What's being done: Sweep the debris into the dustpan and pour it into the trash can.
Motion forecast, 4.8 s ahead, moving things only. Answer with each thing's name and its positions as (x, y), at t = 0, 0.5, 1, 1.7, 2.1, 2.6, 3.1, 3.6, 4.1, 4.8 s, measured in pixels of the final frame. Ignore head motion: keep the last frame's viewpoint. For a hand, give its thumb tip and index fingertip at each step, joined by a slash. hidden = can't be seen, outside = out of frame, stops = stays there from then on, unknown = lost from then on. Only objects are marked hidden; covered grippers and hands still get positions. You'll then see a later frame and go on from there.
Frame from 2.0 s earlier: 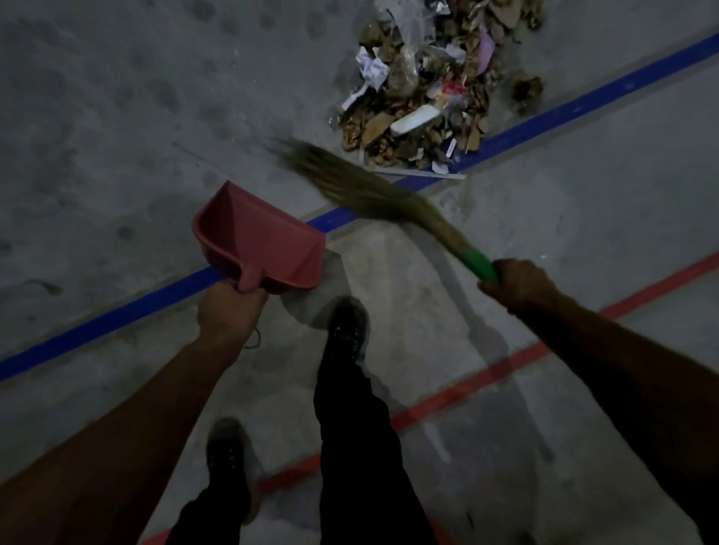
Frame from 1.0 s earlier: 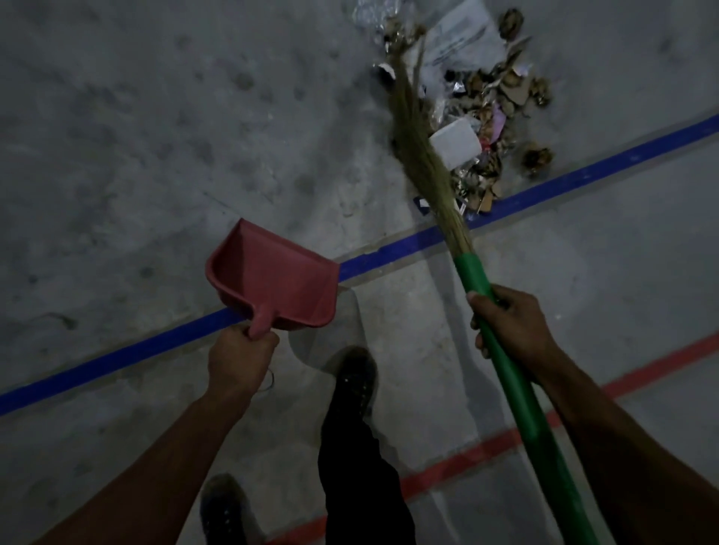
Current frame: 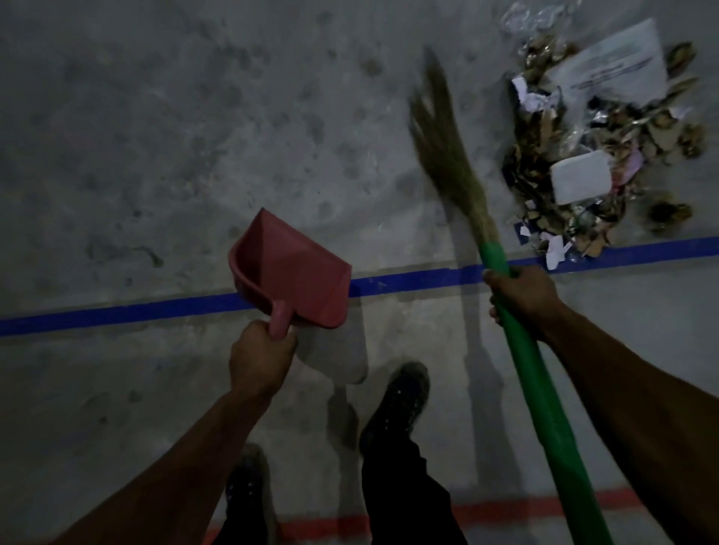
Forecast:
red plastic dustpan: (290, 272) (357, 114) outside outside outside outside outside (544, 13) (532, 99) (487, 165)
grass broom with green handle: (491, 247) (553, 154) outside outside outside (599, 57) (643, 45) (702, 176) (685, 250) (665, 265)
pile of paper and cardboard debris: (590, 152) (590, 152) (590, 152) (602, 134) (602, 150) (577, 162) (587, 140) (576, 163) (576, 163) (584, 161)
white printed plastic bag: (612, 70) (612, 70) (612, 70) outside outside (667, 72) (657, 92) (608, 155) stops
white square foam lid: (581, 176) (581, 176) (581, 176) (581, 176) (581, 176) (553, 210) stops
crumpled white paper: (532, 98) (532, 98) (532, 98) (547, 86) (526, 118) stops
teal bottle cap: hidden hidden hidden (615, 16) (611, 45) (606, 74) stops
left hand: (290, 332)/(281, 340) (345, 186)/(338, 199) (390, 7)/(374, 4) outside outside outside (484, 3)/outside (485, 46)/(482, 34) (487, 130)/(481, 122) (445, 178)/(440, 174)
right hand: (484, 271)/(492, 285) (539, 192)/(542, 204) outside outside outside/(582, 5) (569, 71)/(552, 71) (599, 70)/(607, 65) (637, 205)/(690, 202) (646, 278)/(659, 277) (626, 286)/(650, 286)

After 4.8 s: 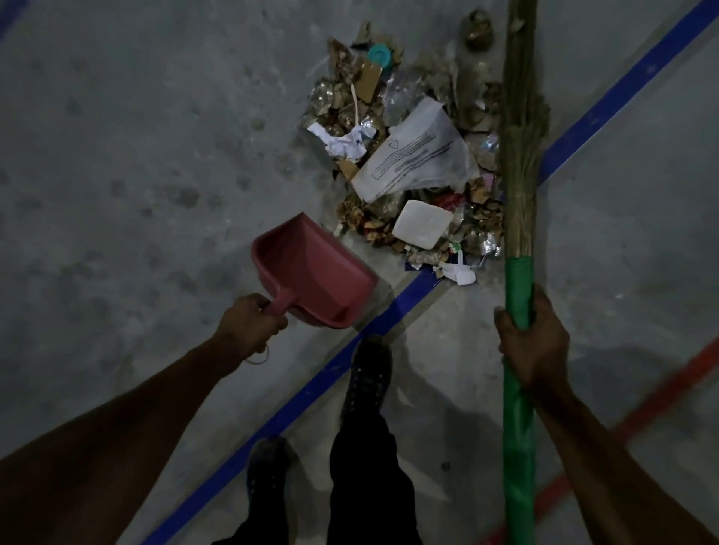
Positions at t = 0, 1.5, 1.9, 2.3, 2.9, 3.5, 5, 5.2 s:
red plastic dustpan: (312, 273) (348, 229) (341, 233) (342, 231) (356, 222) (337, 212) (357, 199) (357, 201)
grass broom with green handle: (519, 261) (466, 238) (492, 214) (443, 225) (451, 245) (479, 184) (465, 217) (456, 222)
white printed plastic bag: (416, 155) (381, 174) (375, 189) (367, 188) (372, 195) (378, 165) (392, 179) (386, 165)
white square foam lid: (422, 224) (420, 234) (412, 239) (414, 236) (401, 278) stops
crumpled white paper: (343, 140) (343, 148) (330, 174) (335, 163) (345, 148) (353, 120) (364, 98) (368, 87)
teal bottle cap: (380, 54) (361, 109) (343, 142) (343, 142) hidden hidden hidden hidden
left hand: (282, 320)/(277, 318) (323, 236)/(308, 242) (315, 238)/(296, 249) (318, 235)/(301, 244) (337, 229)/(320, 237) (311, 223)/(296, 230) (334, 214)/(314, 216) (335, 215)/(316, 219)
right hand: (498, 307)/(521, 284) (463, 273)/(482, 243) (493, 254)/(505, 224) (448, 259)/(458, 228) (454, 281)/(469, 247) (476, 215)/(495, 190) (462, 252)/(482, 219) (457, 255)/(471, 227)

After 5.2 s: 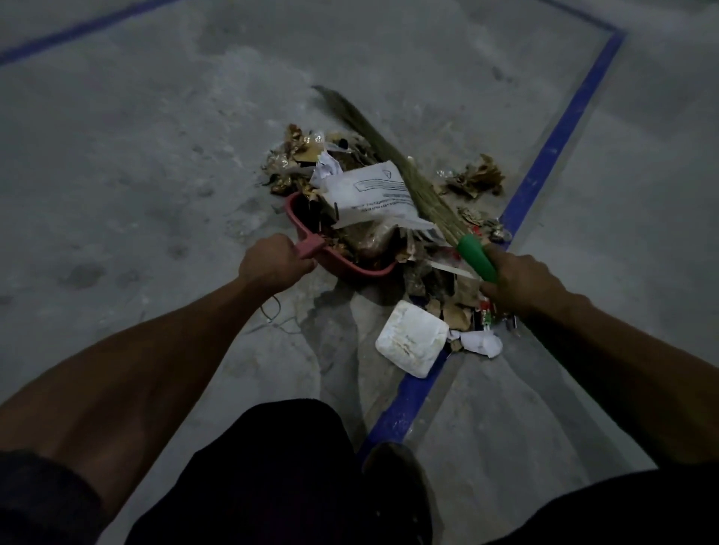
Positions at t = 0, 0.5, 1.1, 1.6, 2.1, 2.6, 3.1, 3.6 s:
red plastic dustpan: (340, 236) (348, 231) outside hidden hidden hidden hidden hidden
grass broom with green handle: (466, 244) (457, 264) outside hidden hidden hidden hidden hidden
pile of paper and cardboard debris: (388, 230) (396, 225) (343, 211) stops
white printed plastic bag: (371, 196) (373, 205) (482, 37) hidden hidden hidden hidden hidden
crumpled white paper: (326, 170) (324, 169) (341, 87) (338, 236) (338, 236) (338, 236) (338, 236) hidden
left hand: (313, 259)/(287, 264) (321, 267)/(306, 278) (373, 78)/(334, 72) unknown
right hand: (479, 283)/(483, 249) (474, 306)/(477, 263) outside unknown

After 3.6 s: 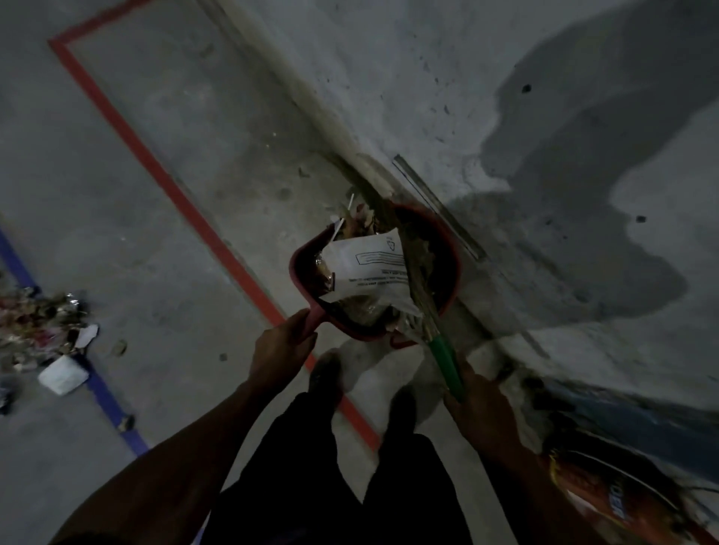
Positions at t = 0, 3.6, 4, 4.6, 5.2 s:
red plastic dustpan: (348, 287) hidden (378, 307) (336, 430) outside
grass broom with green handle: (438, 343) (450, 321) (453, 323) (476, 411) (295, 537)
white printed plastic bag: (366, 267) (427, 260) stops
right hand: (443, 391)/(459, 352) (458, 340)/(464, 337) (458, 341)/(466, 342) (490, 460)/(486, 440) outside

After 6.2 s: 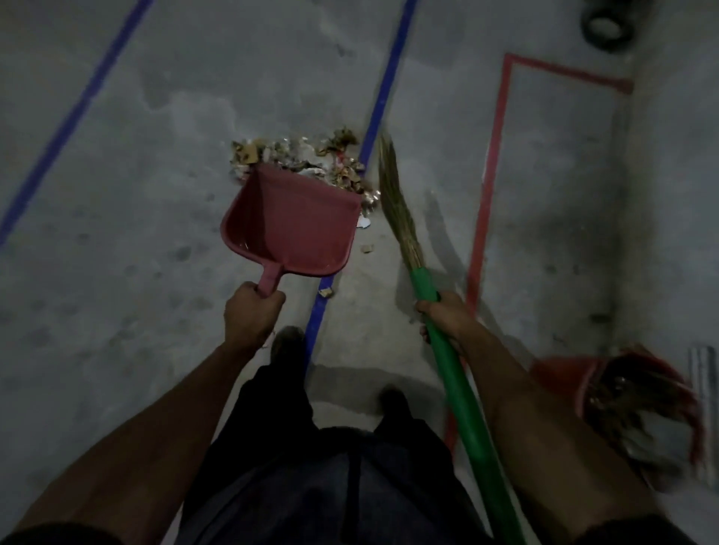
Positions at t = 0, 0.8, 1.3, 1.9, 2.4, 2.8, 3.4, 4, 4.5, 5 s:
red plastic dustpan: (292, 222) (340, 220) (327, 233) (325, 237) (298, 237) (282, 238) (281, 247) (299, 313) (299, 320) (285, 302)
grass broom with green handle: (420, 272) (380, 326) (374, 298) (358, 311) (379, 298) (348, 255) (363, 224) (389, 301) (370, 261) (356, 251)
pile of paper and cardboard debris: (309, 161) (309, 161) (309, 161) (309, 161) (309, 161) (309, 161) (312, 178) (325, 182) stops
left hand: (277, 294)/(270, 303) (314, 255)/(307, 255) (304, 267)/(295, 269) (300, 270)/(294, 273) (280, 270)/(273, 273) (265, 276)/(258, 278) (278, 283)/(269, 287) (306, 334)/(292, 341) (309, 343)/(301, 356) (301, 333)/(299, 339)
right hand: (415, 306)/(419, 307) (364, 342)/(362, 343) (360, 314)/(362, 313) (344, 322)/(349, 324) (367, 314)/(368, 314) (338, 270)/(340, 270) (366, 245)/(368, 241) (408, 310)/(400, 296) (384, 274)/(382, 261) (369, 261)/(374, 260)

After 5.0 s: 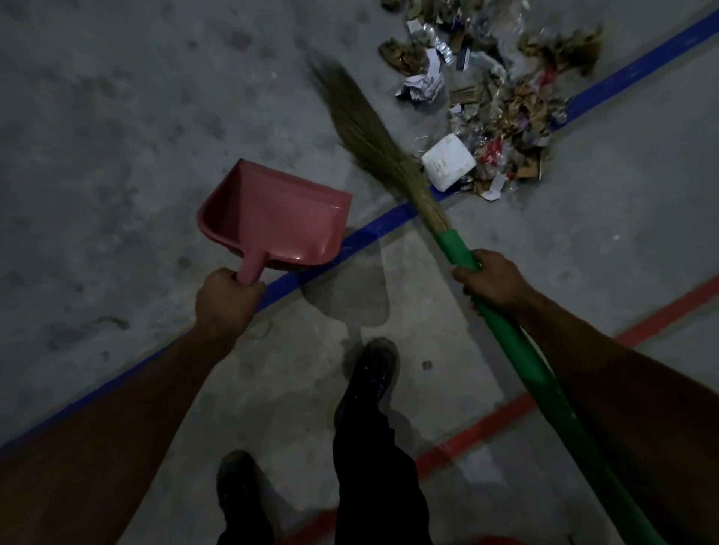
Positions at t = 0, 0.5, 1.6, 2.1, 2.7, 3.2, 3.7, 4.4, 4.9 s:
red plastic dustpan: (275, 218) (249, 59) outside outside outside outside outside outside outside
grass broom with green handle: (446, 235) (404, 47) outside (390, 54) outside outside (527, 67) outside (578, 134)
pile of paper and cardboard debris: (489, 96) (489, 96) (494, 73) (500, 80) (498, 58) outside (488, 48) outside (540, 38)
crumpled white paper: (425, 81) (425, 81) (427, 70) (445, 105) (432, 106) stops
teal bottle cap: hidden hidden outside outside outside outside (473, 19) (473, 19) (455, 40)
left hand: (258, 285)/(248, 291) (239, 157)/(223, 161) outside outside outside outside outside outside (396, 43)/(380, 43)
right hand: (451, 268)/(460, 270) (401, 111)/(418, 98) (331, 21)/(327, 18) (364, 82)/(358, 90) outside outside (500, 94)/(528, 93) outside (585, 200)/(600, 151)

